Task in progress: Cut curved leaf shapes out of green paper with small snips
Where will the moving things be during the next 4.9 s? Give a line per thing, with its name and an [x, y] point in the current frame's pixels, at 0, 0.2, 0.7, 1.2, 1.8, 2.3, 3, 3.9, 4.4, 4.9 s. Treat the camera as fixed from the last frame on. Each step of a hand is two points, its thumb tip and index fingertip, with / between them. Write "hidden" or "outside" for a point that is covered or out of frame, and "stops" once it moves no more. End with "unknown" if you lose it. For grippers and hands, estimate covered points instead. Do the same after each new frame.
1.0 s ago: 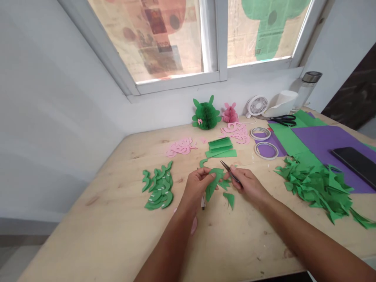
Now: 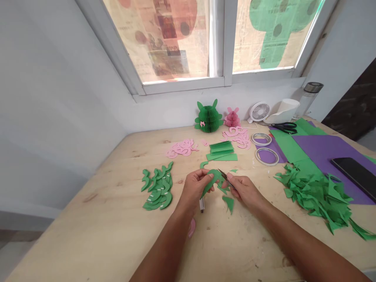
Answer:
small snips: [226, 178] [226, 178] [226, 177] [226, 178] [224, 176] [232, 170] [240, 165] [236, 169] [234, 172] [233, 173]
curved green paper piece: [213, 179] [214, 178] [213, 178] [213, 178] [213, 179] [216, 183] [226, 187] [223, 177] stops
left hand: [216, 175]/[214, 177] [217, 175]/[214, 177] [216, 175]/[214, 177] [217, 175]/[214, 178] [216, 174]/[213, 178] [220, 177]/[218, 180] [229, 187]/[224, 193] [228, 185]/[223, 188] [227, 181]/[221, 185] [223, 178]/[216, 182]
right hand: [227, 173]/[223, 190] [227, 173]/[223, 189] [227, 173]/[223, 189] [227, 173]/[223, 189] [226, 174]/[224, 190] [228, 175]/[226, 182] [233, 171]/[236, 178] [229, 174]/[231, 178] [226, 179]/[229, 183] [226, 180]/[229, 183]

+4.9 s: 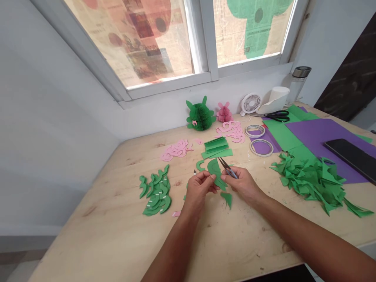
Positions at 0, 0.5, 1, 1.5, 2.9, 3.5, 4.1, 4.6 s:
small snips: [227, 168] [227, 168] [224, 174] [218, 177] [219, 181] stops
curved green paper piece: [216, 172] [216, 173] [205, 168] stops
left hand: [218, 175]/[212, 180] [220, 178]/[216, 182] [208, 170]/[205, 173] [205, 169]/[203, 173] [206, 171]/[204, 175] stops
right hand: [221, 176]/[224, 180] [220, 176]/[225, 180] [224, 168]/[221, 183] [220, 174]/[218, 190] [218, 175]/[219, 192] stops

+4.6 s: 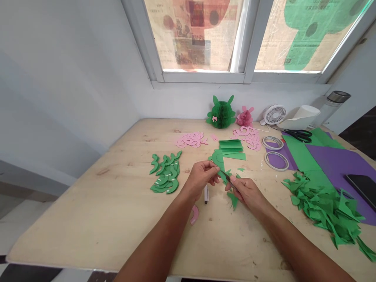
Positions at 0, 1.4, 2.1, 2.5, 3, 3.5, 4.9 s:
left hand: [222, 169]/[219, 172] [225, 170]/[219, 169] [227, 174]/[219, 176] stops

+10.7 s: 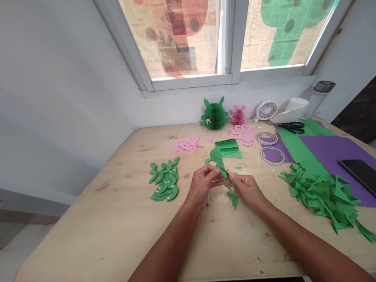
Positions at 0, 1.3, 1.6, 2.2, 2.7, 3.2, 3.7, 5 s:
small snips: [228, 175] [240, 168] [240, 168] [230, 173] [228, 177] [228, 177] [230, 180] [228, 176]
curved green paper piece: [219, 163] [227, 169] [229, 172] [220, 165] [217, 163] stops
left hand: [222, 169]/[219, 173] [228, 177]/[223, 181] [229, 178]/[226, 181] [221, 169]/[218, 172] stops
right hand: [229, 173]/[226, 188] [232, 173]/[232, 177] [231, 174]/[235, 179] [232, 172]/[228, 186] stops

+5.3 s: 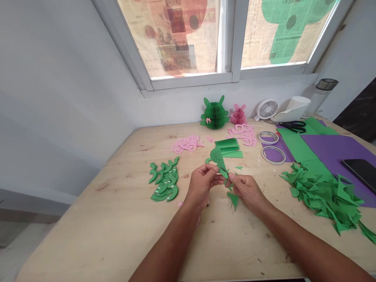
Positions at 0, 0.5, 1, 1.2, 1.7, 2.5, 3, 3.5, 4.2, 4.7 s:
small snips: [229, 177] [229, 177] [233, 169] [243, 165] [242, 167] [242, 163] [227, 175] stops
curved green paper piece: [219, 161] [219, 160] [211, 160] [221, 167] [230, 175] [225, 160] [223, 157] [226, 160] stops
left hand: [221, 167]/[218, 172] [221, 168]/[217, 171] [215, 166]/[211, 168] [224, 175]/[220, 176] [227, 177]/[224, 180] [222, 171]/[216, 172] [217, 167]/[213, 170] [220, 168]/[216, 169] stops
right hand: [229, 174]/[227, 189] [229, 174]/[227, 189] [235, 169]/[231, 182] [236, 170]/[233, 173] [233, 173]/[241, 180] [239, 168]/[235, 174] [230, 174]/[226, 187] stops

